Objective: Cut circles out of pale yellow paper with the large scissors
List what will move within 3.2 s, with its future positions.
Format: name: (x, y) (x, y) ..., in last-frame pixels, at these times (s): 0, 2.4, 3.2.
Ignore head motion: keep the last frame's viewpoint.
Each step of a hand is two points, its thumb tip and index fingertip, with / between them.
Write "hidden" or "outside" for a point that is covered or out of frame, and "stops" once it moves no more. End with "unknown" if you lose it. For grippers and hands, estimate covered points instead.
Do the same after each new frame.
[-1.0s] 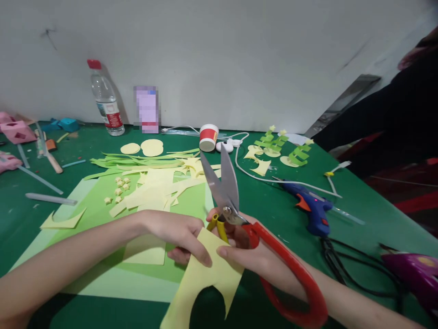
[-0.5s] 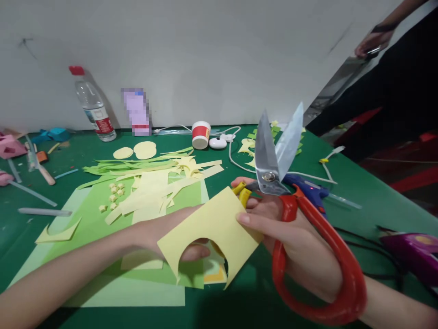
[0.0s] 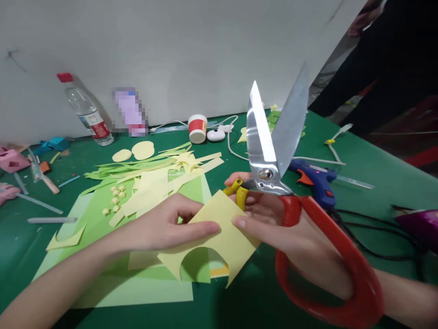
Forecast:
pale yellow paper piece with curved cutout: (214, 234) (184, 191) (175, 191)
left hand: (214, 228)/(189, 237) (182, 184)/(170, 220) (188, 183)/(173, 217)

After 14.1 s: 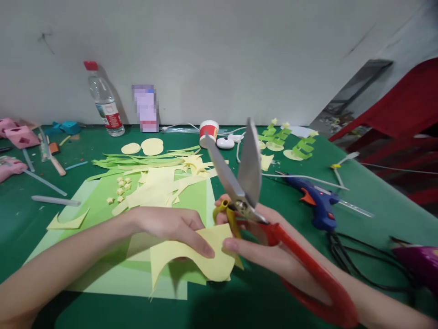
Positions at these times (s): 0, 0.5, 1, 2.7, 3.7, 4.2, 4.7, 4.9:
large scissors with red and yellow handles: (245, 211) (244, 211) (299, 190) hidden (241, 244) (246, 236) stops
pale yellow paper piece with curved cutout: (198, 250) (210, 257) (215, 222) (138, 160) (173, 194) (181, 202) stops
left hand: (216, 269)/(186, 256) (200, 273)/(188, 275) (246, 263)/(217, 269) (171, 153)/(160, 189) (195, 200)/(179, 233) (215, 209)/(192, 242) (214, 213)/(194, 247) (214, 212)/(196, 247)
right hand: (222, 239)/(223, 219) (226, 244)/(227, 235) (252, 214)/(246, 202) unknown

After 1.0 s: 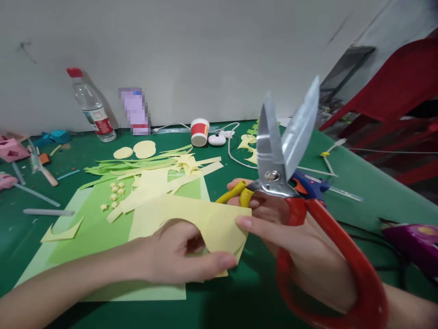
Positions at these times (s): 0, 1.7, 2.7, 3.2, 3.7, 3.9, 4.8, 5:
large scissors with red and yellow handles: (276, 185) hidden (229, 241) (234, 233) stops
pale yellow paper piece with curved cutout: (202, 222) (119, 168) (159, 198) (166, 205) (167, 205) (168, 204) (167, 209) (167, 210)
left hand: (232, 260)/(206, 268) (151, 158)/(145, 194) (181, 202)/(167, 236) (199, 210)/(178, 244) (199, 213)/(180, 249) (200, 212)/(182, 249) (198, 210)/(187, 252) (197, 212)/(180, 247)

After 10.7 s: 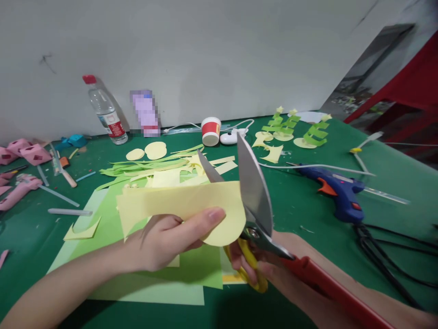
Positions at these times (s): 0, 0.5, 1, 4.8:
left hand: (226, 209)/(214, 248) (222, 211)/(197, 250) (227, 214)/(182, 251) (222, 228)/(200, 259)

